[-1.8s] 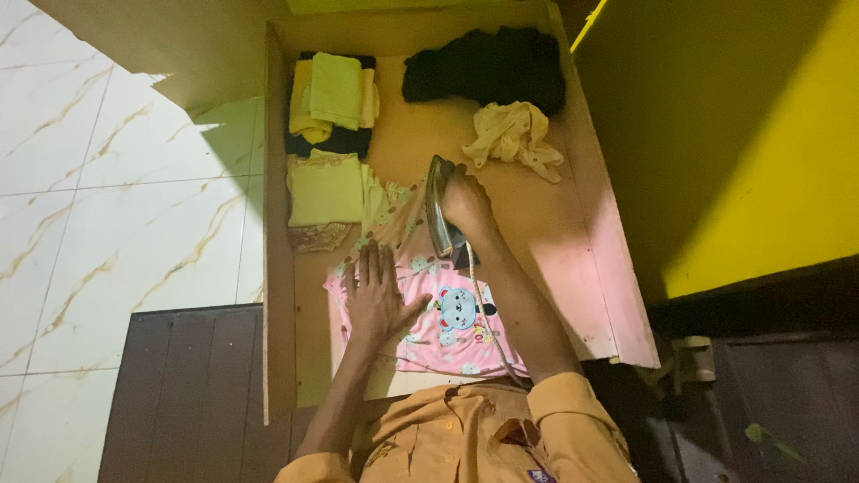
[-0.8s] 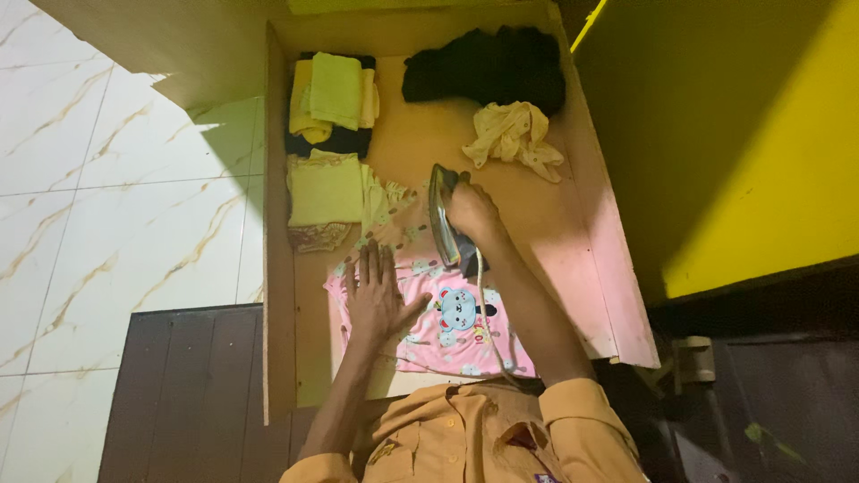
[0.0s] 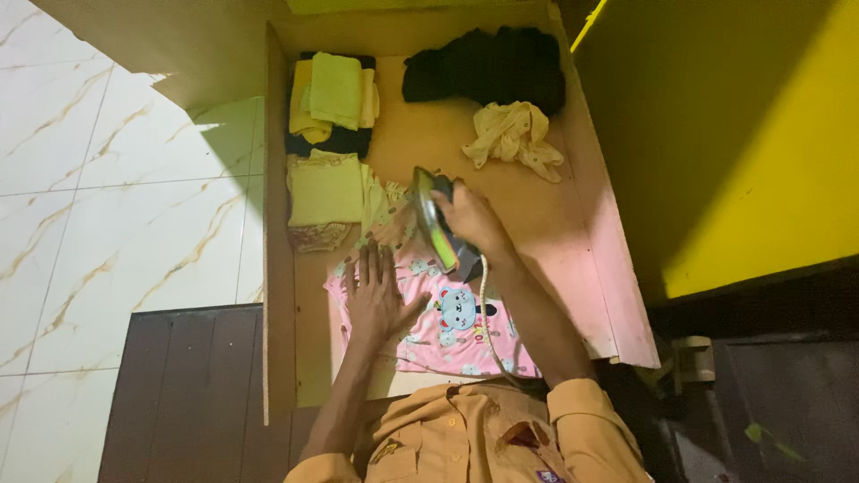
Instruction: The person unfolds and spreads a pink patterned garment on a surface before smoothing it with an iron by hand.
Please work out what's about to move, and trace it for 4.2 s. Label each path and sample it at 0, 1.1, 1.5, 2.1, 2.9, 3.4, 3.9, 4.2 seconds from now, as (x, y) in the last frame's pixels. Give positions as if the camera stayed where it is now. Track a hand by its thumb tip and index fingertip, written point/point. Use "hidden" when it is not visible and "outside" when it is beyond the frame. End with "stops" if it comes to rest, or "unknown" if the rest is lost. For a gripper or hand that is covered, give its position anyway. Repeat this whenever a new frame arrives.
clothes iron: (442, 223) (440, 214) (457, 223) (473, 213) (579, 280) (589, 313) (552, 257) (478, 230)
pink patterned garment: (432, 295) (431, 296) (434, 296) (436, 293) (441, 290) (460, 272) (464, 281) (461, 281)
left hand: (428, 294)/(382, 247) (431, 304)/(383, 246) (433, 303)/(384, 247) (431, 302)/(384, 248) (507, 283)/(471, 235) (530, 293)/(517, 230) (506, 321)/(486, 264) (490, 346)/(463, 285)
right hand: (434, 193)/(449, 199) (437, 179)/(449, 177) (452, 191)/(467, 189) (473, 184)/(488, 183) (613, 309)/(606, 296) (629, 345)/(618, 335) (553, 286)/(572, 266) (479, 239)/(491, 214)

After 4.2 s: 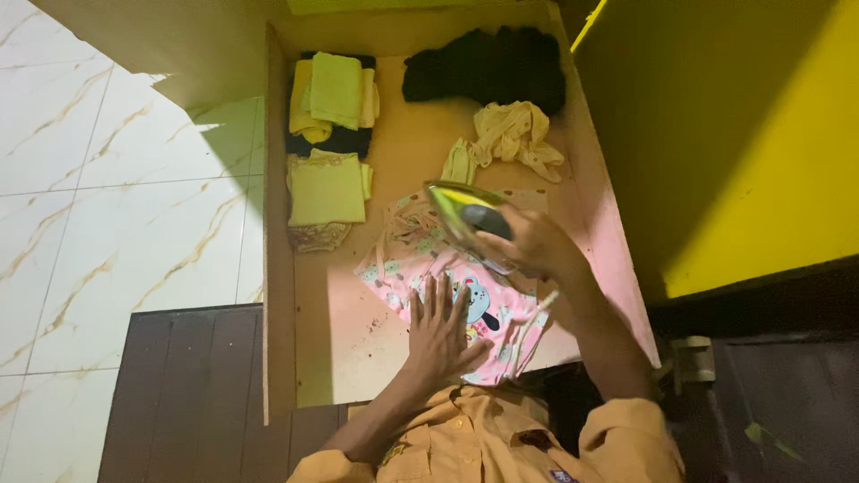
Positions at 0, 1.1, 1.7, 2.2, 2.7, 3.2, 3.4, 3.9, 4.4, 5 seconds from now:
clothes iron: (478, 228) (460, 227) (464, 225) (468, 230) (454, 221) (447, 215) (448, 218) (457, 219) (466, 226) (468, 223)
left hand: (489, 344)/(462, 284) (432, 307)/(379, 260) stops
right hand: (479, 237)/(490, 212) (430, 206)/(460, 201) (437, 203)/(471, 204) (443, 209)/(474, 210) (428, 201)/(464, 201) (420, 192)/(457, 195) (423, 196)/(458, 199) (432, 195)/(465, 202) (439, 201)/(474, 205) (440, 199)/(476, 206)

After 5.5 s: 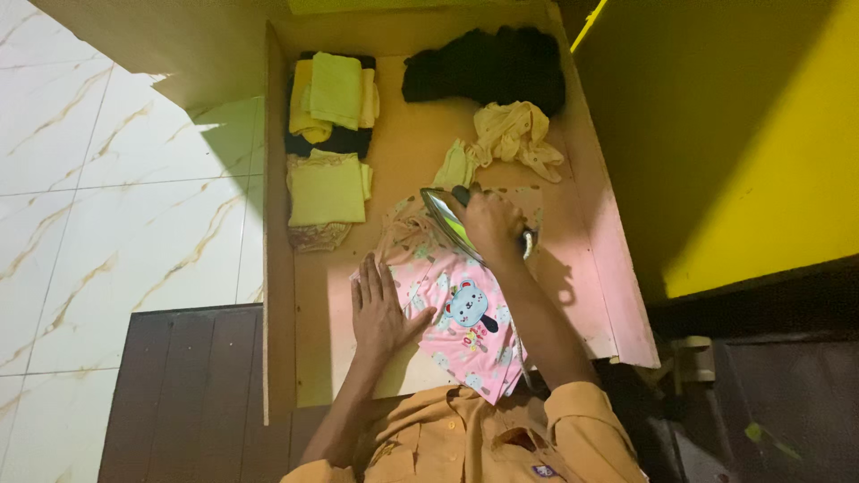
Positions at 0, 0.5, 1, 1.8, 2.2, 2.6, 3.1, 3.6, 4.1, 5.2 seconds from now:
clothes iron: (470, 224) (467, 224) (481, 229) (482, 222) (489, 224) (487, 235) (478, 228) (478, 231) (484, 240) (490, 250)
left hand: (432, 309)/(377, 261) (426, 244)/(402, 207) (435, 254)/(400, 201) stops
right hand: (445, 199)/(479, 207) (441, 196)/(477, 212) (454, 205)/(489, 208) (463, 196)/(496, 199) (467, 197)/(500, 204) (465, 210)/(497, 213) (454, 205)/(487, 203) (451, 204)/(485, 206) (459, 216)/(490, 217) (464, 229)/(495, 226)

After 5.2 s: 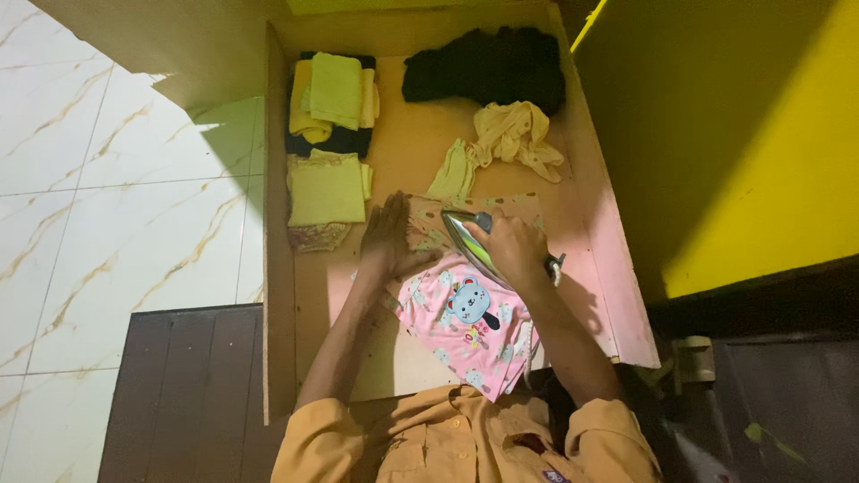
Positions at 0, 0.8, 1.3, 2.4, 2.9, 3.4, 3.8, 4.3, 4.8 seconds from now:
clothes iron: (491, 248) (488, 254) (488, 254) (488, 248) (483, 246) (478, 248) (474, 244) (477, 250) (469, 245)
right hand: (466, 227)/(497, 224) (459, 237)/(493, 235) (462, 238)/(495, 237) (463, 227)/(493, 225) (463, 229)/(491, 226) (450, 227)/(483, 224) (449, 225)/(469, 218) (452, 230)/(479, 221) (445, 222)/(471, 213)

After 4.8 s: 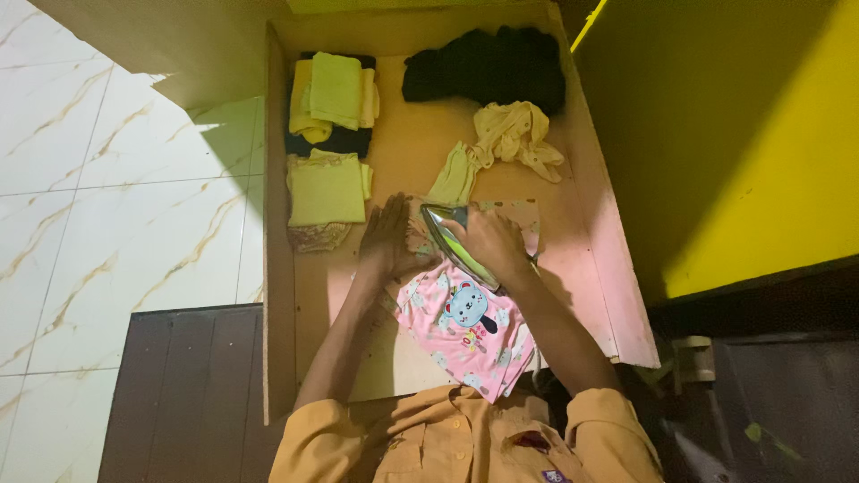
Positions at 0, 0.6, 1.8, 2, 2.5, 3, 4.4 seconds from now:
clothes iron: (470, 246) (478, 253) (484, 240) (485, 244) (487, 241) (486, 244) (484, 235)
right hand: (445, 223)/(472, 213) (453, 232)/(481, 223) (460, 211)/(492, 213) (461, 217)/(492, 216) (465, 213)/(497, 214) (461, 220)/(490, 220) (464, 206)/(493, 206)

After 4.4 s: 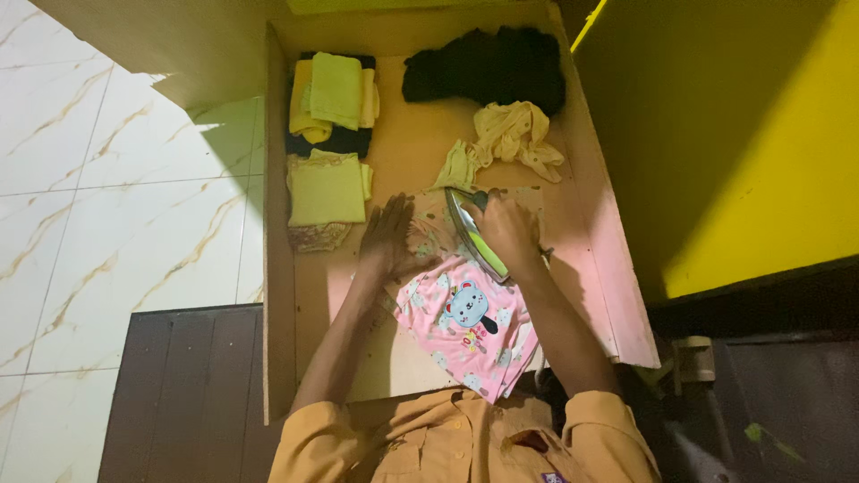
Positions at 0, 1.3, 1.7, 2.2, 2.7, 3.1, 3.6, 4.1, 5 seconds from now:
clothes iron: (485, 235) (520, 238) (497, 244) (482, 234) (482, 233) (480, 235) (480, 235) (479, 236) (468, 249)
left hand: (436, 264)/(406, 202) (437, 270)/(405, 202) (432, 269)/(404, 201) (427, 250)/(400, 203) (427, 263)/(392, 211) stops
right hand: (464, 206)/(493, 206) (504, 207)/(536, 210) (481, 218)/(513, 219) (460, 205)/(491, 207) (461, 206)/(490, 205) (461, 215)/(489, 206) (465, 214)/(490, 202) (462, 212)/(491, 211) (451, 225)/(473, 214)

